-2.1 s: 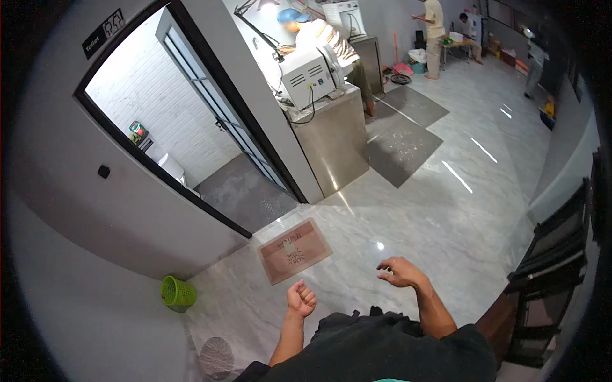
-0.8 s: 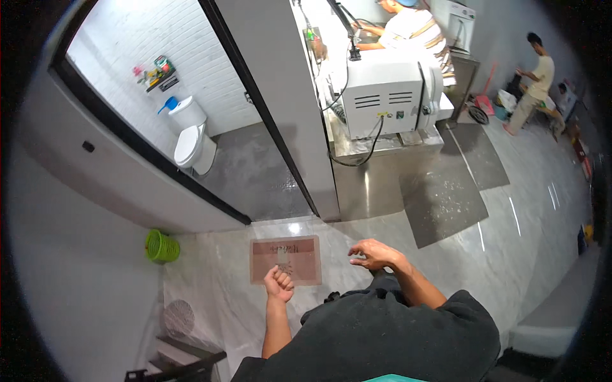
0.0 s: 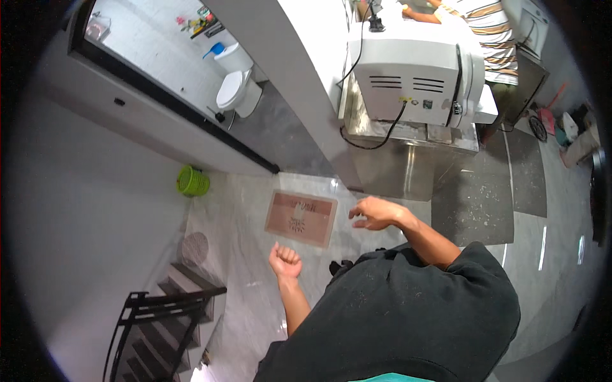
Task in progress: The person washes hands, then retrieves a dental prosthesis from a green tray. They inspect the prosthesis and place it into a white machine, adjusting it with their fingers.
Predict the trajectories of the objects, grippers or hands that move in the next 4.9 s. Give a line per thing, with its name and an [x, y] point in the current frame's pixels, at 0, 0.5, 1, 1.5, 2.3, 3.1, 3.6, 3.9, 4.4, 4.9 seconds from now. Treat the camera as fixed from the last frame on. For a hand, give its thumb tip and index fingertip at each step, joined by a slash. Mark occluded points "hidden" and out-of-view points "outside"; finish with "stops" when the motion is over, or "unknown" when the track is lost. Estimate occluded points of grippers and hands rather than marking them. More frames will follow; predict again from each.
left hand: [276, 242]/[279, 257] [285, 234]/[287, 251] [285, 233]/[286, 249] [283, 234]/[283, 251] [286, 237]/[286, 255] [297, 239]/[296, 257] [305, 223]/[307, 240] [312, 227]/[311, 242] [295, 231]/[293, 251] [296, 230]/[294, 250]
right hand: [354, 227]/[352, 218] [370, 221]/[369, 213] [366, 224]/[365, 216] [362, 227]/[362, 218] [363, 231]/[362, 222] [352, 233]/[350, 224] [322, 267]/[304, 222] [327, 264]/[310, 226] [337, 247]/[326, 216] [339, 245]/[329, 220]

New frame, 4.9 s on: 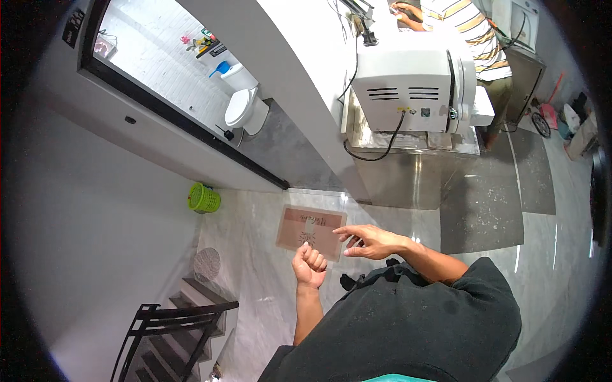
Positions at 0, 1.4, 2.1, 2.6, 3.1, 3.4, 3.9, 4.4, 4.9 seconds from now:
right hand: [345, 254]/[335, 231] [348, 251]/[343, 239] [350, 254]/[344, 243] stops

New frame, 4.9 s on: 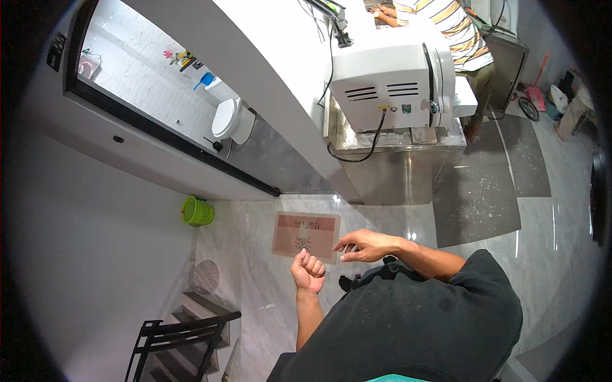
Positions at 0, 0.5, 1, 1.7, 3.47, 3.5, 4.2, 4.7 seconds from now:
left hand: [302, 249]/[301, 268] [302, 249]/[302, 268] [301, 248]/[301, 266] [304, 248]/[303, 267] [299, 257]/[299, 275] [300, 255]/[299, 274] [290, 214]/[287, 232] [288, 222]/[289, 240]
right hand: [341, 260]/[336, 249] [342, 260]/[337, 249] [341, 257]/[336, 246] [344, 257]/[339, 247] [359, 237]/[352, 228] [359, 236]/[352, 227] [334, 214]/[333, 205] [328, 206]/[326, 200]

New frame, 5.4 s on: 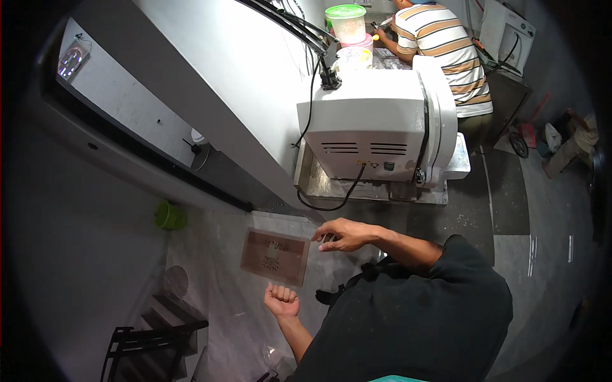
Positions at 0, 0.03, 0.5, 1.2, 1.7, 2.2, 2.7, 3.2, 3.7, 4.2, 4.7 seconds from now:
left hand: [268, 282]/[273, 298] [267, 282]/[271, 298] [263, 273]/[267, 290] [267, 281]/[270, 297] [270, 276]/[275, 294] [268, 270]/[272, 287] stops
right hand: [319, 250]/[315, 240] [320, 247]/[315, 237] [328, 237]/[323, 225] [324, 244]/[318, 233] [327, 246]/[322, 235] [323, 243]/[318, 231] [325, 243]/[320, 230] [327, 245]/[322, 232] stops

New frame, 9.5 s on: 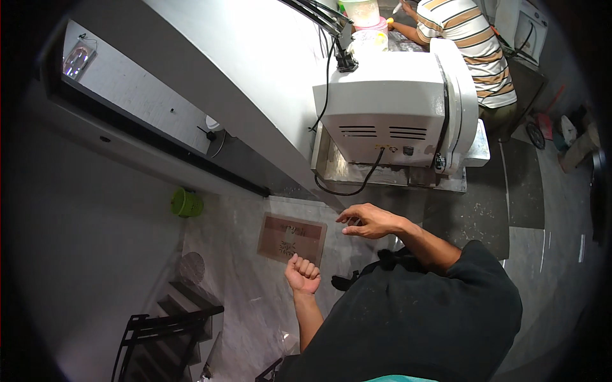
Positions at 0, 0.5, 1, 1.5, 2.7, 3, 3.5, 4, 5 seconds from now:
right hand: [344, 232]/[340, 220] [340, 236]/[336, 224] [341, 237]/[337, 224] [341, 236]/[337, 223] [342, 236]/[338, 223] [342, 235]/[338, 222] [351, 238]/[343, 229] [344, 259]/[326, 228] [343, 238]/[333, 217]

